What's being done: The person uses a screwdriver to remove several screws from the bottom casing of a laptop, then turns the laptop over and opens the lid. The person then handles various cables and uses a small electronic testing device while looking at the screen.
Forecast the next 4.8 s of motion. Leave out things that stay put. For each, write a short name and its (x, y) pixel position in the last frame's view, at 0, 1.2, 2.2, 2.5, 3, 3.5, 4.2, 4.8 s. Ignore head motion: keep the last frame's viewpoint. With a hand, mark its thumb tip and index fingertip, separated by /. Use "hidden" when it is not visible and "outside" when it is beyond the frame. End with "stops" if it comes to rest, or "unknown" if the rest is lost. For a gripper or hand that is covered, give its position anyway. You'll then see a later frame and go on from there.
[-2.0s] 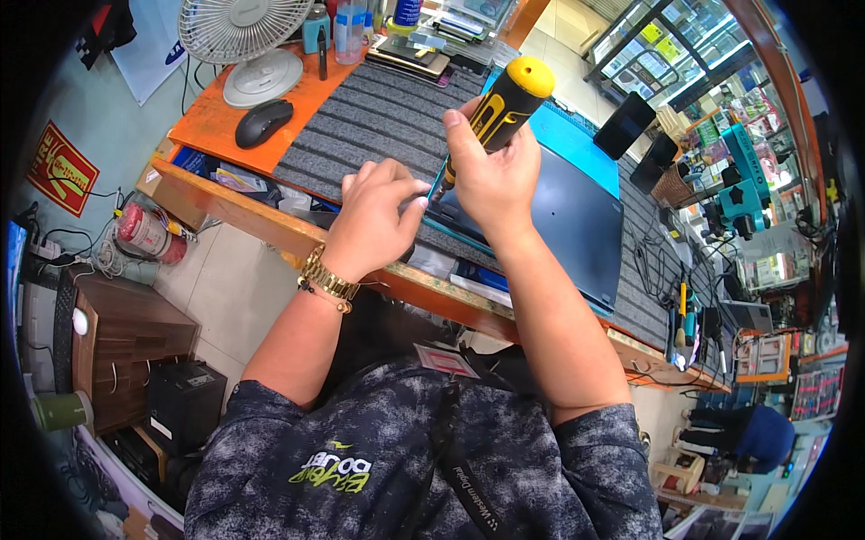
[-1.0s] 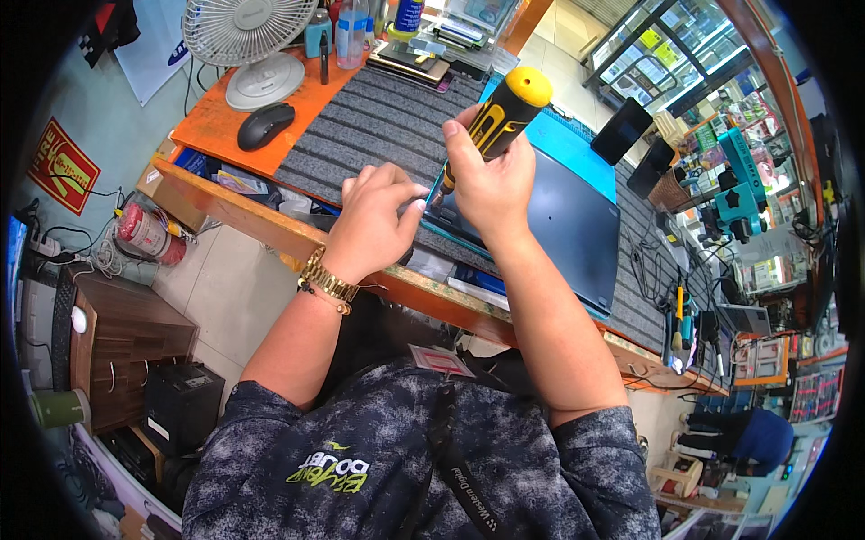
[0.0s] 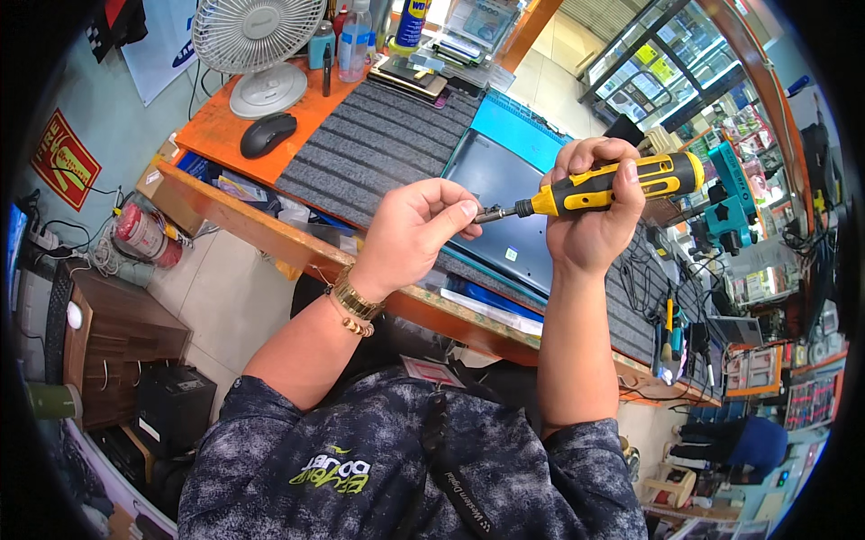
yellow and black electric screwdriver: (601, 186) (619, 195) (520, 103) (510, 100) (510, 99) (505, 97) (539, 111) (704, 228)
left hand: (472, 206)/(478, 213) (478, 229)/(476, 220) (443, 212)/(435, 183) unknown
right hand: (633, 165)/(601, 150) (644, 178)/(621, 157) (499, 87)/(508, 91) (482, 88)/(494, 90) (480, 89)/(489, 93) (476, 90)/(484, 93) (517, 93)/(522, 96) (725, 214)/(709, 206)

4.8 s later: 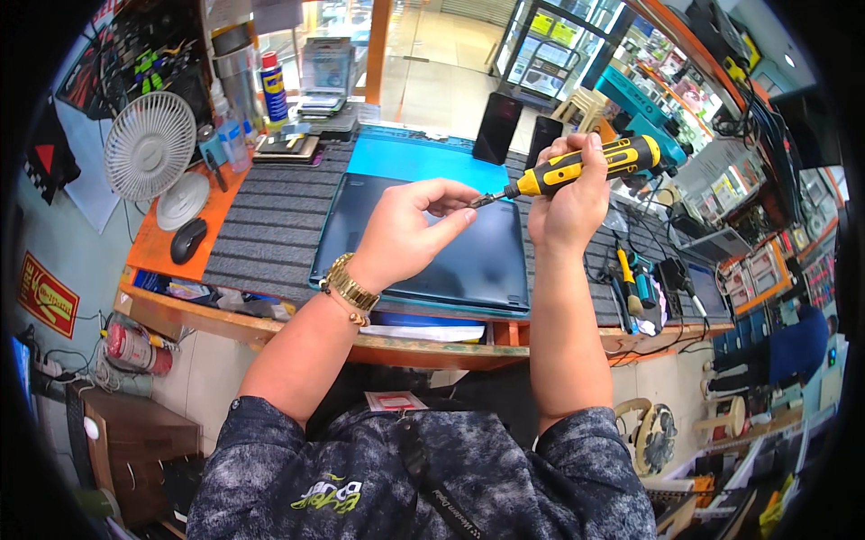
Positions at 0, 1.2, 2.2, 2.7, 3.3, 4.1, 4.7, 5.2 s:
yellow and black electric screwdriver: (577, 166) (617, 204) (614, 207) (613, 207) (581, 194) (568, 194) (570, 196) (583, 194)
left hand: (472, 220)/(476, 199) (521, 226)/(522, 222) (523, 228)/(521, 230) (511, 207)/(514, 212) (490, 232)/(486, 230) (490, 233)/(486, 232) (491, 235)/(487, 232) (513, 238)/(511, 226)
right hand: (593, 139)/(574, 140) (623, 184)/(613, 183) (626, 190)/(611, 188) (626, 188)/(611, 187) (566, 182)/(568, 184) (543, 186)/(553, 185) (546, 187)/(555, 186) (574, 174)/(573, 176)

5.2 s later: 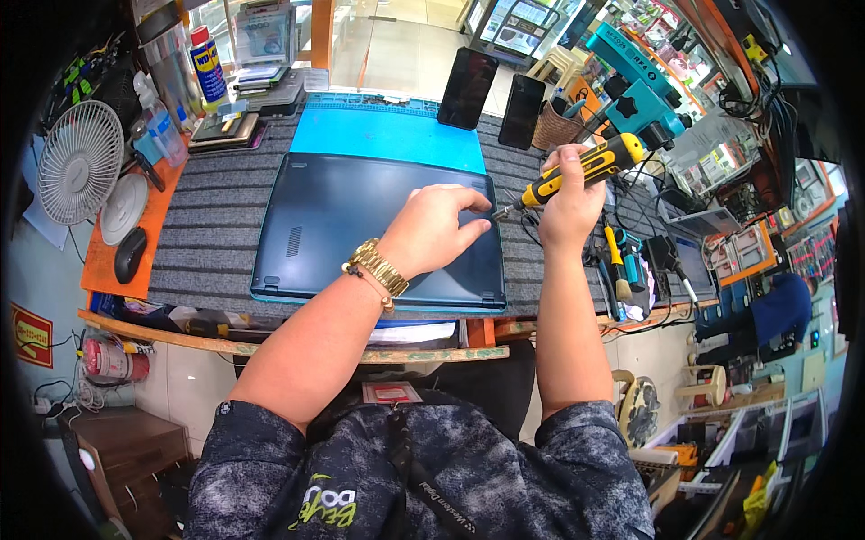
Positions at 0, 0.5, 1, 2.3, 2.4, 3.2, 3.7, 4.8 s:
yellow and black electric screwdriver: (574, 173) (569, 161) (580, 159) (597, 159) (597, 160) (556, 124) (533, 118) (538, 119)
left hand: (487, 224)/(484, 209) (489, 205)/(484, 195) (477, 179)/(480, 186) (476, 177)/(480, 188) (476, 177)/(480, 189) (467, 245)/(459, 203) (466, 247)/(458, 203) (424, 211)/(415, 187)
right hand: (564, 149)/(562, 151) (568, 130)/(561, 139) (591, 129)/(578, 136) (618, 131)/(605, 130) (619, 132)/(604, 130) (545, 105)/(548, 116) (517, 104)/(522, 107) (519, 110)/(525, 113)

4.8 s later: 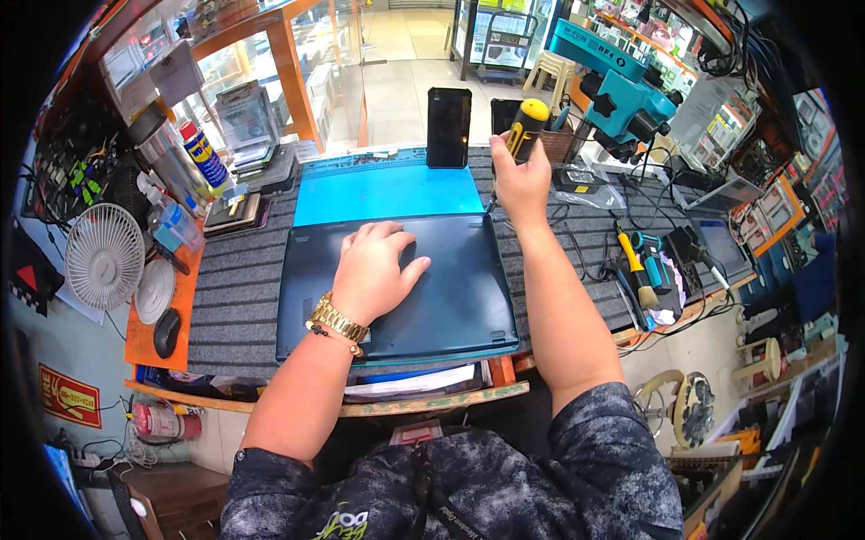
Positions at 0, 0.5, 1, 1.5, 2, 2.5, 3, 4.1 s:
yellow and black electric screwdriver: (518, 144) (495, 169) (502, 171) (511, 171) (510, 170) (511, 166) (458, 147) (452, 143)
left hand: (423, 263)/(412, 241) (428, 240)/(425, 226) (413, 227)/(411, 228) (417, 227)/(418, 231) (417, 223)/(418, 230) (414, 224)/(410, 219) (401, 255)/(382, 225) (401, 256)/(381, 227)
right hand: (496, 141)/(504, 141) (493, 142)/(483, 158) (508, 141)/(495, 156) (525, 141)/(506, 152) (525, 139)/(505, 152) (518, 136)/(503, 148) (432, 141)/(445, 143) (427, 143)/(439, 144)

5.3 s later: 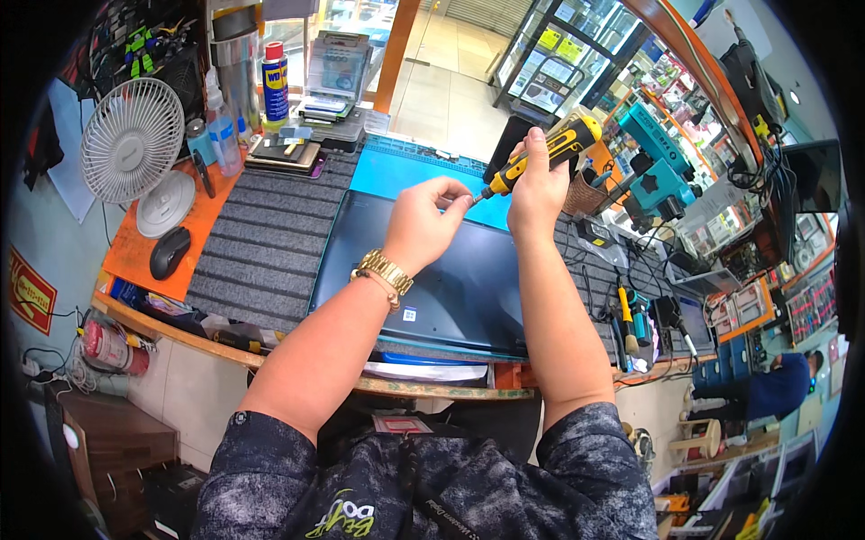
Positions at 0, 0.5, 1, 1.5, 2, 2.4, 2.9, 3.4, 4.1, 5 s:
yellow and black electric screwdriver: (538, 158) (560, 154) (555, 151) (541, 144) (459, 139) (430, 135) (428, 134) (432, 136) (423, 112) (442, 92)
left hand: (470, 201)/(468, 197) (461, 199)/(456, 198) (460, 198)/(459, 195) (449, 189)/(444, 183) (365, 207)/(368, 196) (366, 208)/(369, 195) (347, 191)/(348, 183) (359, 187)/(357, 183) (382, 178)/(384, 172) (372, 155)/(377, 160)
right hand: (537, 132)/(531, 143) (571, 126)/(558, 131) (566, 123)/(554, 128) (544, 115)/(536, 125) (446, 121)/(452, 129) (408, 125)/(422, 130) (404, 131)/(418, 126) (412, 131)/(424, 135) (411, 96)/(414, 106) (456, 61)/(451, 76)

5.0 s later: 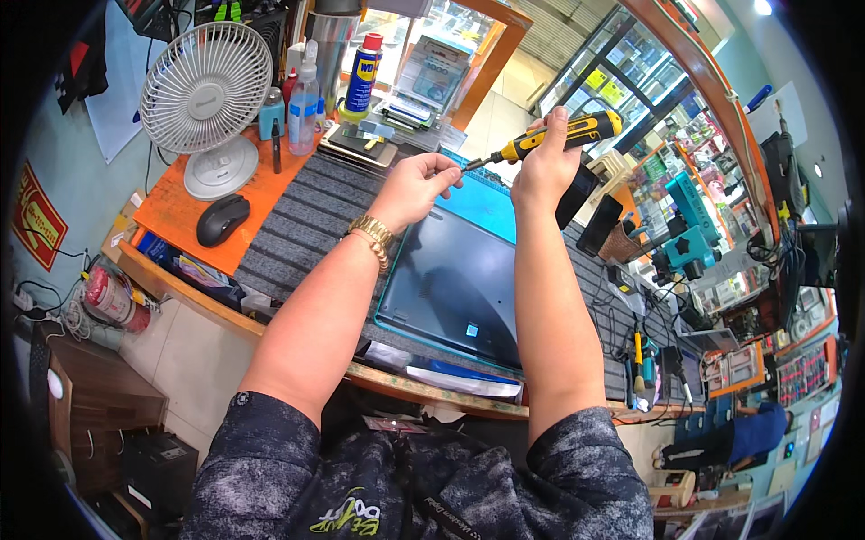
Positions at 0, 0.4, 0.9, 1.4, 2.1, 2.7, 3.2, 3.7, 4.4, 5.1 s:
yellow and black electric screwdriver: (553, 138) (542, 133) (481, 140) (464, 135) (472, 139) (522, 153) (625, 343) (619, 353) stops
dark blue laptop: (477, 285) (477, 285) (477, 285) (477, 285) (477, 285) (477, 285) (477, 285) (473, 282) (521, 235) (492, 263)
left hand: (461, 173)/(461, 178) (453, 167)/(455, 175) (421, 216)/(413, 202) (421, 217)/(412, 203) (421, 218)/(413, 203) (420, 217)/(413, 201) (425, 222)/(410, 202) (427, 237)/(396, 233) (486, 209)/(458, 163) (417, 264)/(415, 228)
right hand: (565, 111)/(552, 121) (549, 107)/(537, 119) (469, 120)/(474, 128) (443, 125)/(453, 119) (449, 128)/(461, 124) (506, 137)/(509, 141) (615, 337)/(627, 338) (568, 318)/(579, 321) (606, 285)/(626, 267) (577, 334)/(596, 311)

